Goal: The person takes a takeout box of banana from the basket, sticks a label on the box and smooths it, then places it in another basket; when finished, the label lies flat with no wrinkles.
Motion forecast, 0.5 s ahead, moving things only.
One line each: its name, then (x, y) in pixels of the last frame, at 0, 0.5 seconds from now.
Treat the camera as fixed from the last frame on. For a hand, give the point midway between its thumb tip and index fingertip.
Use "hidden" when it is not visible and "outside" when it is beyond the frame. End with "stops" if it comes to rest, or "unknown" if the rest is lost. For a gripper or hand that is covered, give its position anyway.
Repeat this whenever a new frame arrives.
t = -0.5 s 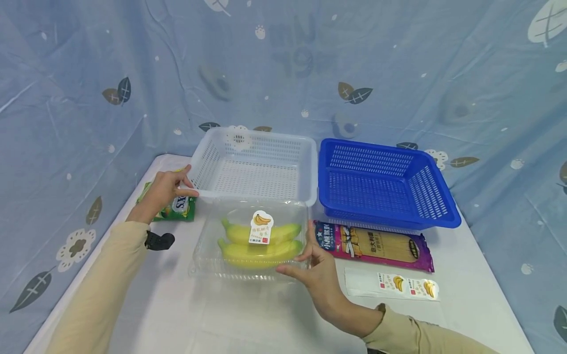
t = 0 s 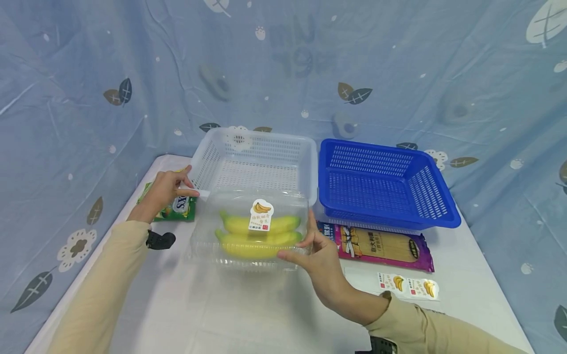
clear plastic box of bananas: (253, 229) (254, 214)
right hand: (290, 252) (292, 232)

